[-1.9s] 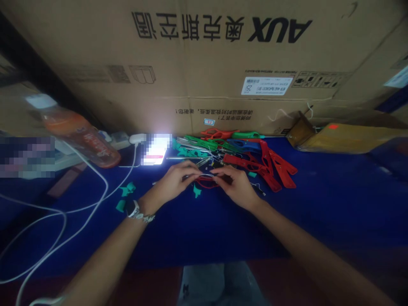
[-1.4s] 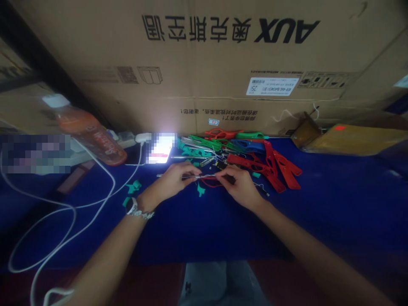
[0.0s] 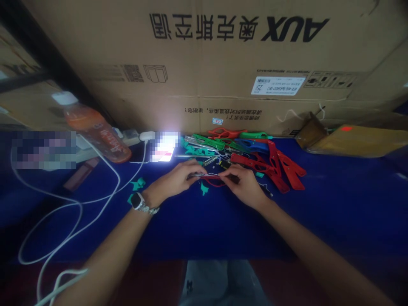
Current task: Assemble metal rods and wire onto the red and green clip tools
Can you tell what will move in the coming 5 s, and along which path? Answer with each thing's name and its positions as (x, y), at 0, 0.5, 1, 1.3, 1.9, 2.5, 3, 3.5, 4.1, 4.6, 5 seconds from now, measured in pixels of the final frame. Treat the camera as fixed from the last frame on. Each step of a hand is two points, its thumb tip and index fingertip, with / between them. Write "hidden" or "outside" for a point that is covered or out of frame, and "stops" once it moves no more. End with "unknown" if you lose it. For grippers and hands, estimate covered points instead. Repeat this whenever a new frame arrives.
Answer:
silver metal tube: (190, 175) (188, 177) (187, 178) (189, 178) (188, 179) hidden hidden hidden (188, 180) (184, 181) (182, 181)
left hand: (200, 176)/(208, 176) (201, 177)/(207, 179) (201, 179)/(208, 179) (199, 183)/(206, 183) (201, 180)/(202, 184) (205, 179)/(200, 183) (205, 181)/(201, 184) (205, 181)/(201, 183) (205, 182)/(202, 184) (200, 180)/(199, 182) (196, 180)/(198, 181)
right hand: (222, 176)/(218, 178) (222, 176)/(219, 179) (222, 176)/(218, 179) (221, 176)/(218, 179) (222, 177)/(219, 179) (221, 177)/(218, 179) (222, 179)/(221, 182) (221, 187)/(219, 179) (224, 179)/(218, 184) (220, 186)/(216, 185) (220, 191)/(214, 183)

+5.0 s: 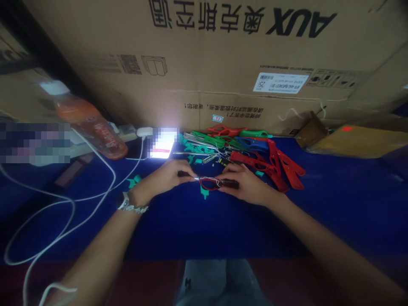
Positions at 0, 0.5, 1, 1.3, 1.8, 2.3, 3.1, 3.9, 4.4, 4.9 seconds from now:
silver metal tube: (181, 178) (178, 178) (178, 178) (173, 174) (175, 170) (175, 177) (178, 176) stops
right hand: (220, 190)/(214, 182) (221, 190)/(213, 181) (221, 190)/(214, 181) (221, 190)/(213, 181) (221, 191)/(213, 182) (220, 190)/(213, 181) (221, 190)/(212, 181) (223, 189)/(217, 176) (211, 179)/(210, 181) (216, 180)/(213, 182)

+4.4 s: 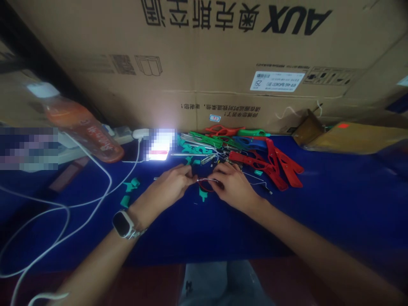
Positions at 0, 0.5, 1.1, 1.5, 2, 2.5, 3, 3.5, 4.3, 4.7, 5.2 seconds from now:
silver metal tube: (177, 179) (177, 179) (178, 178) (178, 174) stops
left hand: (193, 181)/(196, 188) (195, 180)/(197, 186) (199, 183)/(197, 186) (199, 178)/(199, 180) (200, 173)/(198, 177) (201, 173)/(206, 175) (201, 182)/(211, 177) stops
right hand: (210, 180)/(208, 181) (214, 180)/(212, 183) (216, 181)/(212, 182) (216, 179)/(214, 180) (216, 177)/(217, 179) (216, 177)/(216, 179) (216, 177)/(216, 179) (219, 178)/(214, 171) (222, 191)/(217, 178) (221, 184)/(218, 176) (235, 186)/(227, 178)

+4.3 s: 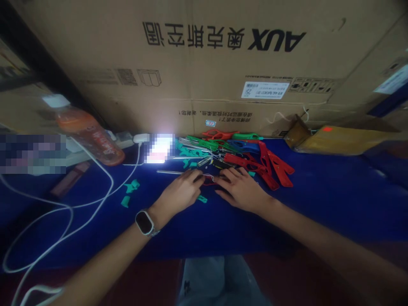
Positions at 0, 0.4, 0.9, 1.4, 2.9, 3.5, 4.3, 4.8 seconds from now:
right hand: (217, 191)/(212, 179) (216, 185)/(214, 177) (229, 186)/(221, 179) (226, 190)/(220, 182) (211, 180)/(212, 184) (212, 178)/(211, 181) (216, 179)/(213, 182) (217, 178)/(212, 179)

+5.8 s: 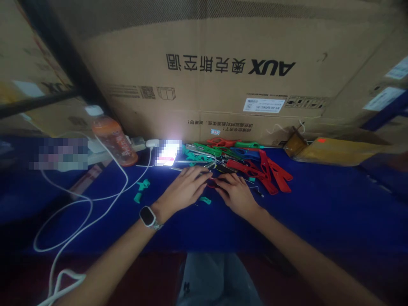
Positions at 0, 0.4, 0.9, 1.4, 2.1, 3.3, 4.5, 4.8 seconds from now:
green plastic trigger piece: (206, 200) (206, 200) (204, 180) (206, 174) (207, 179) (207, 176) (210, 180) (210, 180)
left hand: (204, 184)/(212, 175) (208, 205)/(211, 199) (205, 178)/(205, 175) (206, 177)/(209, 174) (208, 172)/(208, 175) (207, 171)/(207, 170) (205, 177)/(209, 177) (205, 177)/(212, 177)

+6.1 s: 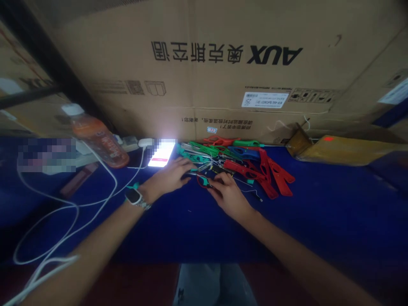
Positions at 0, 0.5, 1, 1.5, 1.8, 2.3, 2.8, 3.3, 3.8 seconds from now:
left hand: (190, 178)/(197, 172) (193, 176)/(197, 178) (191, 176)/(194, 179) (195, 179)/(201, 178) (199, 174)/(197, 182) (191, 178)/(198, 182) (199, 179)/(199, 183) (202, 179)/(200, 183) (203, 180)/(202, 183)

